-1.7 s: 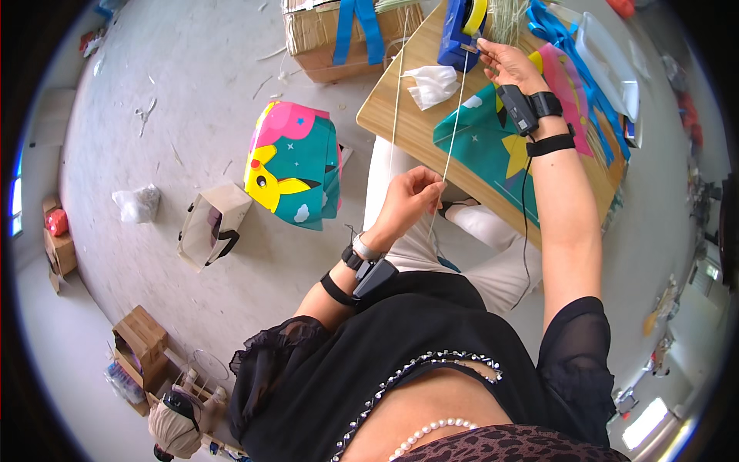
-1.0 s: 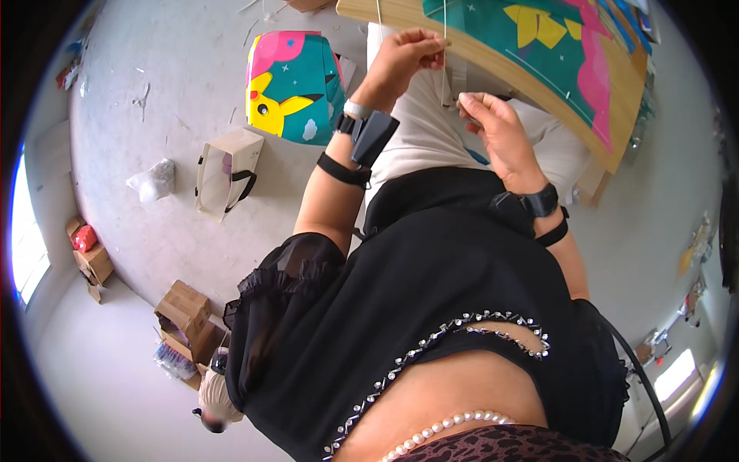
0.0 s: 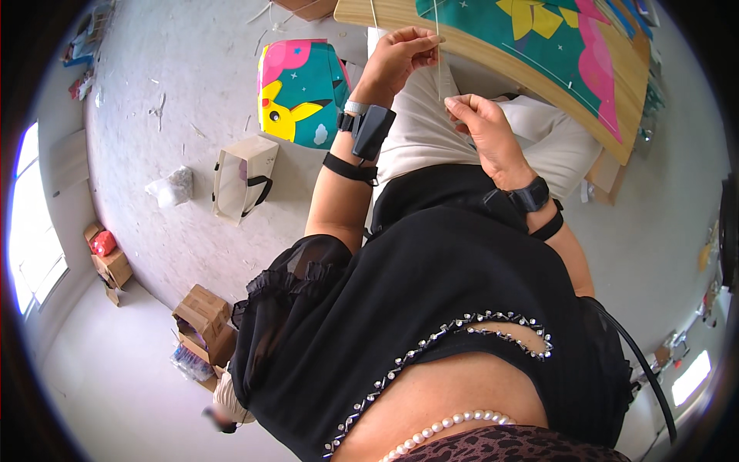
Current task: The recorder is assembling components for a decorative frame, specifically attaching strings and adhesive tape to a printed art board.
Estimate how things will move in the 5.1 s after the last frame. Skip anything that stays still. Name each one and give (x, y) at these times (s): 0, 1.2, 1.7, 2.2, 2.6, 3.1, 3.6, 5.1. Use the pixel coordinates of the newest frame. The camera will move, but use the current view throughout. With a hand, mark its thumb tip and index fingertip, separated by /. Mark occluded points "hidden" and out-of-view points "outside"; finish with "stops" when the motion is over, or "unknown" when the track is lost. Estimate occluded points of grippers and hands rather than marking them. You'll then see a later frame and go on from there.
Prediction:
thin bamboo stick: (438, 29) outside outside outside (376, 20) (377, 19) (391, 17) hidden
left hand: (433, 37)/(439, 39) (377, 29)/(379, 31) (378, 12)/(377, 13) (395, 41)/(389, 45) (418, 92)/(407, 93) (418, 87)/(406, 89) (422, 89)/(411, 88) outside
right hand: (447, 101)/(444, 108) (444, 104)/(441, 111) (450, 105)/(450, 108) (462, 91)/(458, 94) (454, 88)/(450, 91) (453, 90)/(450, 93) (459, 94)/(454, 96) (440, 107)/(439, 112)

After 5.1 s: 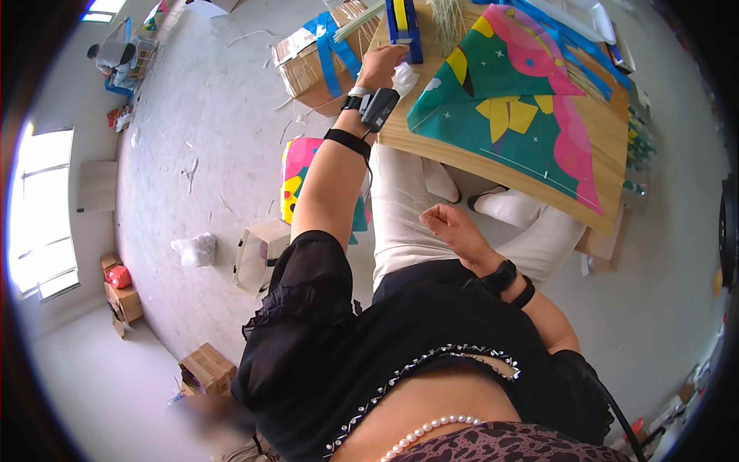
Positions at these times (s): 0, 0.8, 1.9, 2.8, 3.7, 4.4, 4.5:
strip of clear adhesive tape: hidden hidden (406, 48) (401, 13) (411, 50) (538, 177) (551, 178)
left hand: (406, 46)/(406, 51) (401, 43)/(402, 52) (400, 60)/(392, 63) (389, 15)/outside (398, 48)/(398, 37) (446, 16)/(465, 16) (517, 32)/(547, 43)
right hand: (422, 218)/(422, 222) (423, 218)/(422, 221) (422, 221)/(422, 224) (529, 218)/(531, 217) (546, 234)/(551, 231) (554, 212)/(555, 212) (547, 204)/(548, 203)

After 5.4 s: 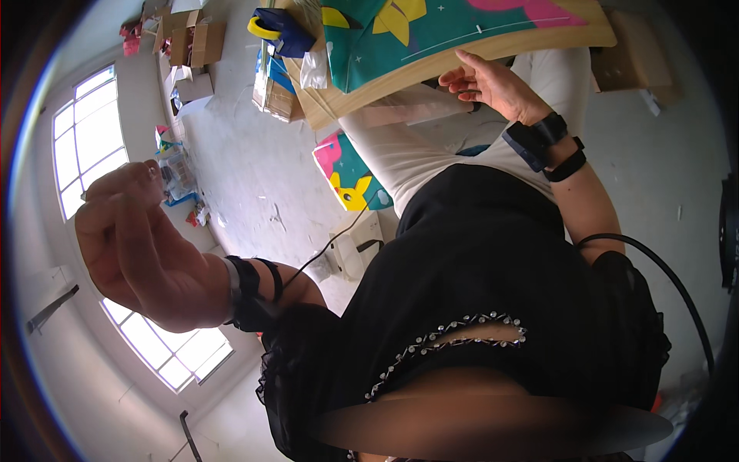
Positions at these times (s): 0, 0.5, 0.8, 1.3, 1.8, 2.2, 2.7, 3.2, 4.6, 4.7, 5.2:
strip of clear adhesive tape: (335, 125) (334, 121) (333, 119) (333, 119) (332, 113) (341, 99) (451, 44) (481, 44) (477, 27) (474, 28) (480, 32)
left hand: (124, 213)/(127, 194) (120, 212)/(123, 181) (115, 210)/(119, 182) (112, 216)/(117, 186) (112, 205)/(122, 175) (129, 180)/(137, 156) (327, 74)/(328, 70) (382, 69)/(382, 70) (376, 65)/(379, 64) (375, 66)/(378, 64) (380, 62)/(388, 62)
right hand: (460, 51)/(445, 80) (467, 54)/(433, 84) (471, 57)/(435, 84) (465, 63)/(437, 82) (462, 73)/(440, 84) (467, 75)/(463, 84) (582, 48)/(574, 47) (589, 39)/(588, 40) (583, 16)/(586, 18) (581, 16)/(582, 17) (590, 18)/(590, 18)

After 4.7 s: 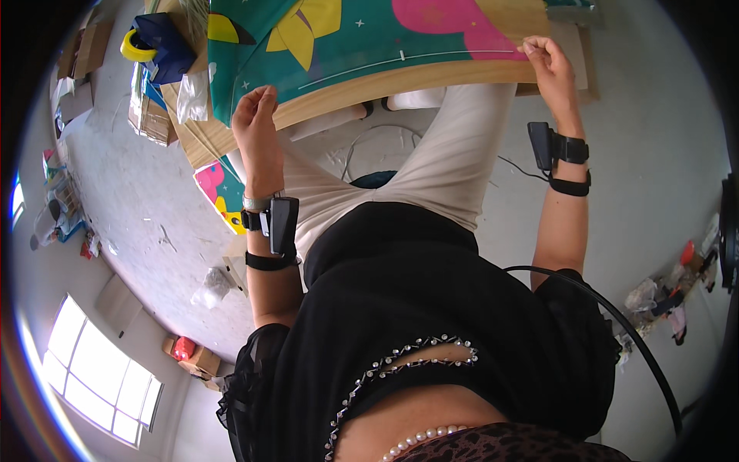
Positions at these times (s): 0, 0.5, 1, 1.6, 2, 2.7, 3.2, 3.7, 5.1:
left hand: (269, 89)/(271, 85) (275, 84)/(284, 82) stops

